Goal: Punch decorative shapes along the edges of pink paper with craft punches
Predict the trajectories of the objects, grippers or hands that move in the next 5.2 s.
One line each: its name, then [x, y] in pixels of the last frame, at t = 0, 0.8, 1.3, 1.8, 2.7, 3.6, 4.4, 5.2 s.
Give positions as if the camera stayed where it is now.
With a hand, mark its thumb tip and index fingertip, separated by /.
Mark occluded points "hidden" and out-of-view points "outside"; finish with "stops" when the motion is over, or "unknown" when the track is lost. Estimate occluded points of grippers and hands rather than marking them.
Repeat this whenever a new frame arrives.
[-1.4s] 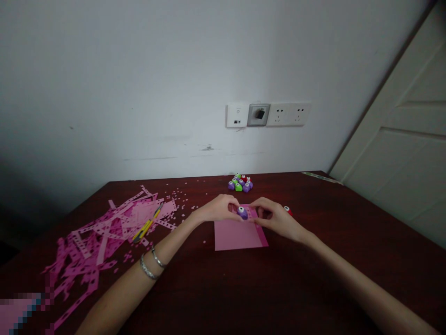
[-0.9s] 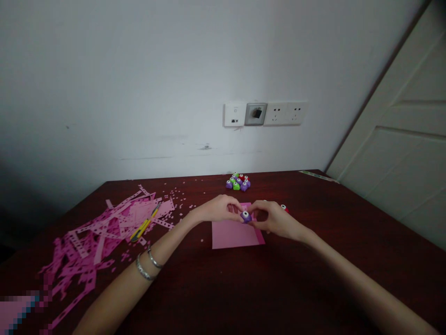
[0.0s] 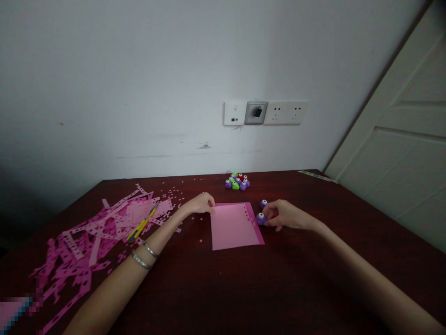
purple craft punch: [261, 219] [258, 216] [258, 217] [257, 217] [254, 220] [252, 222] stops
left hand: [215, 213]/[213, 211] [214, 208]/[214, 208] [216, 208]/[215, 207] [216, 209]/[215, 208] [218, 210]/[217, 209] [220, 212]/[219, 211] [247, 213]/[242, 225] [259, 222]/[247, 225]
right hand: [265, 225]/[264, 220] [262, 222]/[259, 217] [262, 223]/[259, 218] [261, 223]/[259, 217] [257, 225]/[254, 220] [257, 226]/[253, 219] [248, 217]/[262, 231] [245, 221]/[256, 233]

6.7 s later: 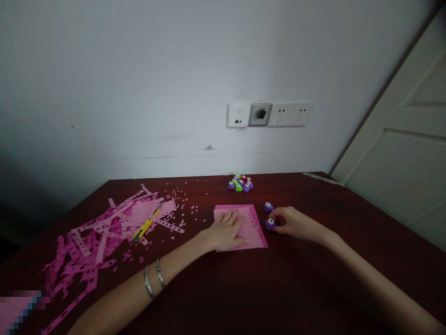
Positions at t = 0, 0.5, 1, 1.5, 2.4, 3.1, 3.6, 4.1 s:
purple craft punch: [231, 186] [231, 186] [231, 186] [231, 186] [230, 186] [248, 215] [251, 218] [256, 219]
left hand: [249, 242]/[244, 217] [249, 241]/[243, 216] [233, 198]/[230, 184] [232, 190]/[231, 184] [231, 191]/[229, 186] [248, 222]/[245, 212] [252, 225]/[249, 216] [238, 210]/[235, 210]
right hand: [274, 227]/[271, 225] [281, 223]/[277, 218] [273, 223]/[268, 221] [264, 231]/[261, 233] [268, 225]/[264, 227] [261, 223]/[255, 214] [256, 227]/[251, 217] [260, 226]/[258, 219]

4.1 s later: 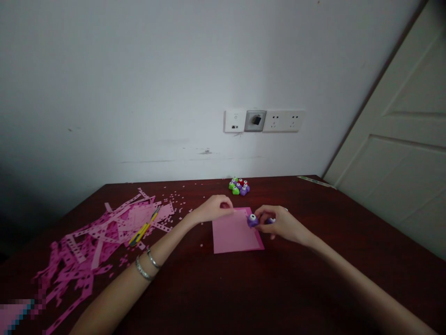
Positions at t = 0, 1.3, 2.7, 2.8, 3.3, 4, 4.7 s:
purple craft punch: [252, 221] [259, 223] [258, 222] [258, 222] [258, 223] [255, 230] [255, 232]
left hand: [235, 213]/[233, 213] [216, 213]/[215, 214] [216, 209]/[215, 209] [216, 209]/[215, 210] [217, 210]/[216, 210] [219, 214]/[217, 215] [238, 239]/[233, 226]
right hand: [256, 228]/[255, 221] [264, 228]/[260, 225] [264, 228]/[259, 223] [263, 229]/[259, 223] [262, 230]/[258, 225] [257, 237]/[253, 229] [260, 237]/[254, 230]

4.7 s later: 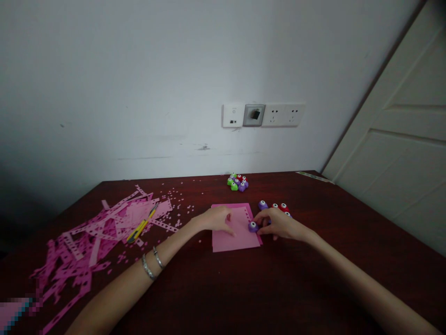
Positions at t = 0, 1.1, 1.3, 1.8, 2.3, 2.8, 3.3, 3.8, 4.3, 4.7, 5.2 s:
purple craft punch: [253, 227] [253, 230] [254, 230] [254, 230] [254, 232] [254, 229] [267, 224] [268, 222] stops
left hand: [236, 234]/[231, 222] [256, 216]/[247, 229] [261, 222]/[248, 233] [261, 227]/[247, 232] [254, 230]/[243, 219] [238, 239]/[233, 220] [237, 240]/[233, 221] [237, 240]/[233, 221] [226, 189]/[226, 187] [229, 186]/[229, 184] [230, 185]/[228, 184]
right hand: [258, 232]/[252, 225] [250, 225]/[264, 238] [250, 226]/[262, 237] [252, 228]/[258, 233] [249, 225]/[263, 234] [258, 234]/[251, 225] [273, 227]/[267, 223] [272, 222]/[266, 216] [265, 222]/[263, 223] stops

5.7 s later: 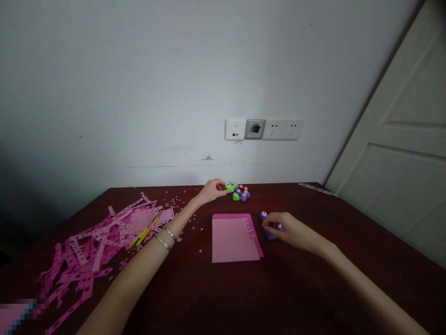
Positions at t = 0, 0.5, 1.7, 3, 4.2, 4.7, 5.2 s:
green craft punch: [230, 188] [243, 223] [257, 235] [260, 232] [258, 235] [255, 241] [255, 241]
left hand: [229, 192]/[227, 189] [241, 227]/[239, 220] [217, 222]/[216, 221] [213, 214]/[214, 215] [215, 216]/[215, 216] [215, 218]/[216, 219] [226, 224]/[222, 217]
right hand: [267, 228]/[264, 231] [260, 231]/[254, 225] [260, 239]/[256, 235] [264, 236]/[258, 230] [262, 239]/[258, 235] [258, 246]/[252, 239] [259, 245]/[252, 239]

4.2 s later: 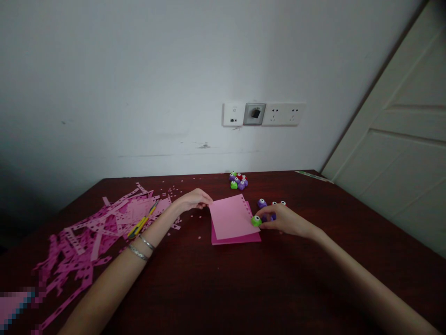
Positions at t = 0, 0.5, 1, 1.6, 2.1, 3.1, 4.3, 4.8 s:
light pink paper sheet: [232, 218] [232, 223] [232, 226] stops
green craft punch: [256, 221] [253, 227] [253, 227] [253, 228] [253, 229] [254, 231] [253, 229] [258, 228]
left hand: [212, 205]/[213, 205] [213, 207]/[214, 207] [223, 212]/[219, 205] [235, 237]/[232, 219] [244, 215]/[237, 225] [262, 228]/[249, 233] [236, 235]/[232, 222] [235, 234]/[232, 222]
right hand: [259, 225]/[255, 221] [256, 231]/[250, 225] [256, 231]/[250, 225] [258, 233]/[251, 225] [252, 222]/[265, 237] [253, 229]/[261, 237] [259, 234]/[251, 224] [262, 231]/[256, 226]

